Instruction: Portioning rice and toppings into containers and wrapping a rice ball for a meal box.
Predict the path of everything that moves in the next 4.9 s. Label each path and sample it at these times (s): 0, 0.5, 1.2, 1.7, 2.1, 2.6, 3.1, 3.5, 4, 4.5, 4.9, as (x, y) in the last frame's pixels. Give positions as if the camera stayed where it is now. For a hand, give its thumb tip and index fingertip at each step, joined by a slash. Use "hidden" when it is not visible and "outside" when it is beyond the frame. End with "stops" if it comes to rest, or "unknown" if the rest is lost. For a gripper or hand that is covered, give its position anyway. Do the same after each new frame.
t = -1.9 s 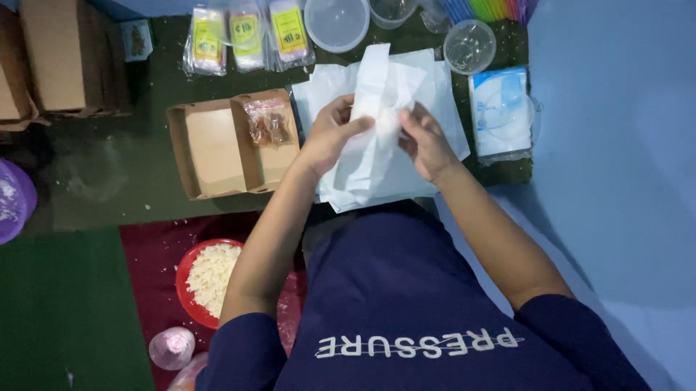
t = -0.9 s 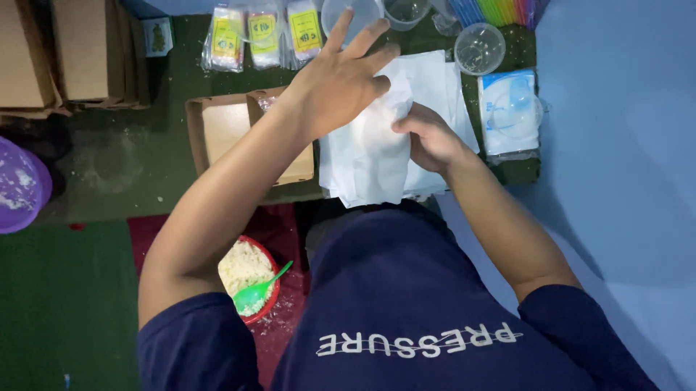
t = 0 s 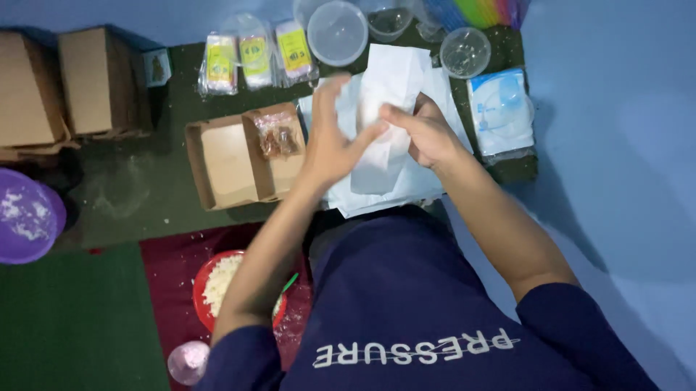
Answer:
rice ball wrapped in white paper: (386, 114) (375, 108) (371, 123) (366, 139) (366, 141) (369, 119) (371, 105) (368, 101) (365, 114) (362, 127) (370, 115)
left hand: (387, 122)/(346, 77) (384, 150)/(363, 144) (369, 102)/(355, 111) (355, 118)/(345, 108) (342, 112)/(346, 106) (373, 144)/(355, 103) (386, 126)/(358, 104) (388, 126)/(369, 125) (353, 118)/(352, 120) (349, 87)/(339, 99) (376, 131)/(361, 118)
right hand: (380, 106)/(383, 93) (370, 105)/(376, 97) (366, 144)/(371, 118) (361, 151)/(382, 77) (362, 152)/(367, 119) (365, 128)/(369, 103) (370, 85)/(375, 88) (374, 82)/(371, 79) (366, 98)/(370, 102) (364, 123)/(368, 92) (368, 127)/(371, 101)

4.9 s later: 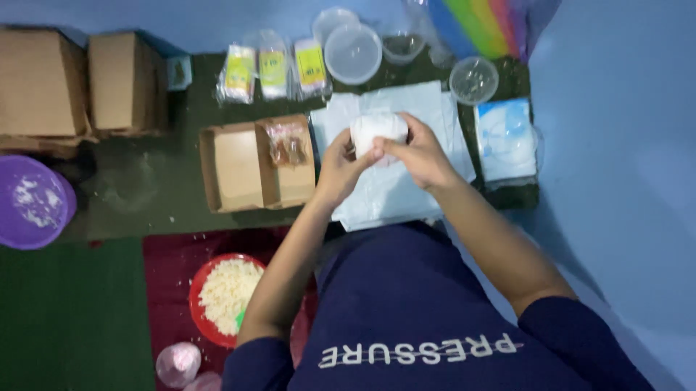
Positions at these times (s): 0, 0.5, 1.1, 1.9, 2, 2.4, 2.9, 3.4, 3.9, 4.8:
rice ball wrapped in white paper: (378, 134) (385, 143) (379, 143) (306, 161) (290, 169) (297, 172) (291, 179) (308, 174) (373, 170) (376, 167)
brown cardboard meal box: (259, 164) (259, 164) (259, 164) (259, 164) (259, 164) (259, 164) (261, 165) (274, 157) (345, 152) (345, 152)
clear packets of brown sauce: (287, 146) (287, 146) (287, 146) (287, 146) (287, 146) (287, 146) (287, 146) (298, 132) (365, 131) (365, 131)
left hand: (383, 149)/(370, 135) (386, 151)/(373, 123) (378, 150)/(363, 126) (311, 165)/(290, 151) (293, 168)/(273, 158) (292, 172)/(277, 164) (220, 183)/(205, 179) (222, 185)/(222, 175) (311, 165)/(290, 143) (374, 140)/(379, 135)
right hand: (375, 145)/(380, 120) (382, 145)/(389, 115) (380, 146)/(386, 119) (379, 161)/(384, 141) (379, 162)/(382, 145) (353, 182)/(353, 167) (307, 183)/(319, 166) (342, 180)/(334, 163) (405, 167)/(409, 148) (376, 183)/(382, 162)

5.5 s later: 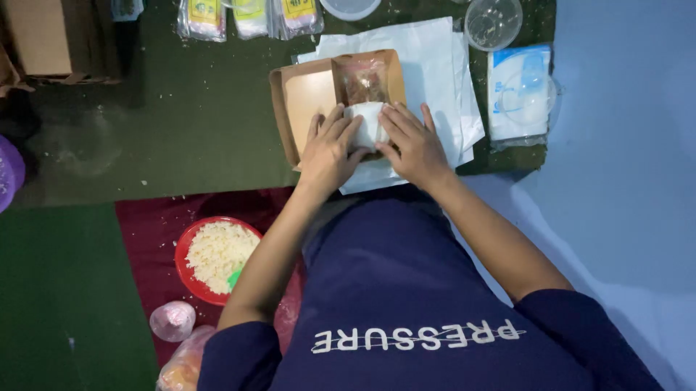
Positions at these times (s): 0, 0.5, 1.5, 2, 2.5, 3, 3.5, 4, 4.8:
brown cardboard meal box: (338, 109) (338, 109) (338, 109) (338, 109) (340, 108) (369, 98) (369, 103) (367, 98) (345, 109)
left hand: (367, 152)/(359, 118) (363, 165)/(362, 130) (362, 112)/(368, 102) (347, 151)/(346, 135) (304, 175)/(276, 151) (393, 160)/(397, 156) (394, 150)/(408, 138) (397, 153)/(388, 141) (378, 155)/(333, 118)
right hand: (373, 142)/(379, 113) (372, 143)/(375, 110) (376, 146)/(371, 116) (374, 147)/(377, 114) (399, 132)/(408, 107) (401, 136)/(403, 120) (408, 133)/(403, 123) (400, 138)/(401, 122) (375, 148)/(373, 135)

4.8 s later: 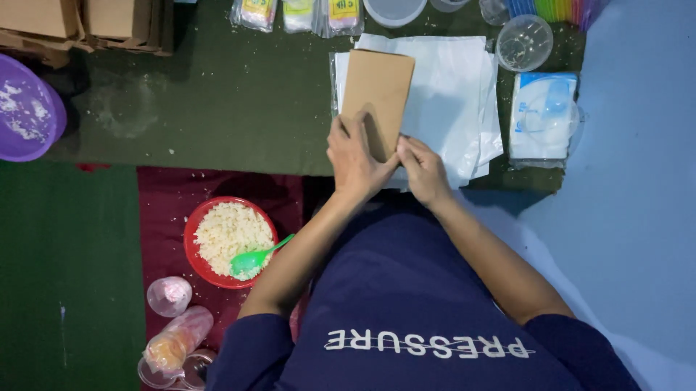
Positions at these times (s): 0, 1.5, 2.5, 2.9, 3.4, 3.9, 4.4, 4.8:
brown cardboard meal box: (375, 103) (192, 114) stops
brown cardboard meal box: (112, 18) (112, 18) (150, 28) (306, 104) (277, 100) (270, 104) (262, 100) (262, 100)
left hand: (399, 152)/(363, 111) (166, 75)/(126, 60) (193, 64)/(149, 58) (323, 146)/(288, 138) (224, 126)/(214, 122) (212, 133)/(211, 137) (292, 150)/(284, 141) (332, 167)/(331, 163)
right hand: (398, 146)/(397, 135) (295, 132)/(295, 97) (344, 141)/(348, 117) (333, 146)/(337, 121) (331, 142)/(340, 117) (331, 140)/(338, 118) (422, 126)/(429, 107) (516, 136)/(532, 127)

